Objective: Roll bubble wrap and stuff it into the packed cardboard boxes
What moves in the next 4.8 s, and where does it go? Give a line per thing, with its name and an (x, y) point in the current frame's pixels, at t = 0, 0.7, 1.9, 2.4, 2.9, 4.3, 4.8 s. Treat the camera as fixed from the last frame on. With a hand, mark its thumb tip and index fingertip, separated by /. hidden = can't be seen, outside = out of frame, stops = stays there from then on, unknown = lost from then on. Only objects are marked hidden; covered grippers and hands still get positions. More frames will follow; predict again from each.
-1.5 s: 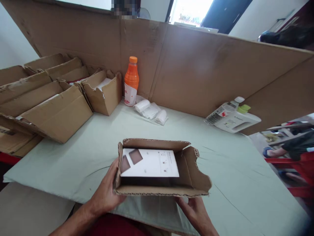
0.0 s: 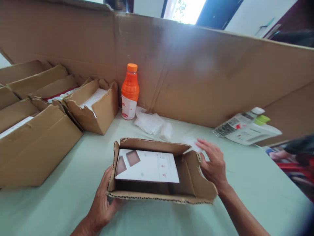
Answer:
open cardboard box with white carton: hidden (153, 170) (156, 144) stops
bubble wrap strip: (196, 145) (214, 183) (214, 216) (209, 204) (204, 195) (190, 231) outside
right hand: (198, 150)/(192, 142) (172, 187)/(171, 172) outside/(223, 229) (215, 203)/(205, 186) (207, 198)/(197, 189) (191, 158)/(187, 156) (198, 179)/(194, 168)

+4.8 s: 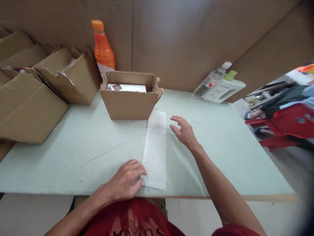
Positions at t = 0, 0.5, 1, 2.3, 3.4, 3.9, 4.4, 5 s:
bubble wrap strip: (155, 149) (154, 150) (154, 151) (151, 152) (148, 157) (148, 167) (148, 160) (144, 175)
left hand: (140, 179)/(147, 178) (129, 177)/(147, 172) (143, 166)/(146, 157) (140, 164)/(143, 154) (138, 165)/(138, 154) (137, 168)/(142, 156) (139, 163)/(137, 151) (138, 175)/(136, 152)
right hand: (171, 126)/(169, 119) (165, 177)/(157, 175) (173, 170)/(169, 165) (159, 180)/(153, 174) (154, 172)/(150, 165) (152, 171)/(148, 164) (150, 169)/(149, 161) (146, 183)/(148, 159)

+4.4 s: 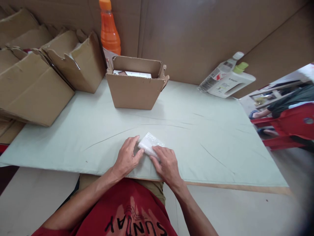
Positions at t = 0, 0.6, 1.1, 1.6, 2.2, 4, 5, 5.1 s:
open cardboard box with white carton: (136, 84) (136, 84) (136, 84) (136, 84) (137, 80) (64, 95) (55, 92) (55, 92)
bubble wrap strip: (151, 145) (147, 155) (144, 152) (150, 80) (154, 68) (57, 68) stops
left hand: (142, 149)/(141, 138) (140, 158)/(140, 136) (136, 158)/(143, 141) (124, 111)/(123, 92) (119, 82)/(123, 64) unknown
right hand: (152, 155)/(151, 148) (148, 164)/(151, 144) (151, 152)/(150, 147) (167, 96)/(167, 90) (163, 71)/(163, 72) (91, 102)/(92, 92) (96, 166)/(92, 154) (100, 162)/(97, 153)

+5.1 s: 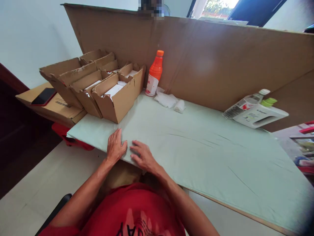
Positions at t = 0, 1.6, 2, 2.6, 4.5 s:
left hand: (124, 141)/(122, 129) (137, 132)/(139, 127) (152, 130)/(151, 125) stops
right hand: (132, 155)/(130, 146) (155, 162)/(151, 153) unknown

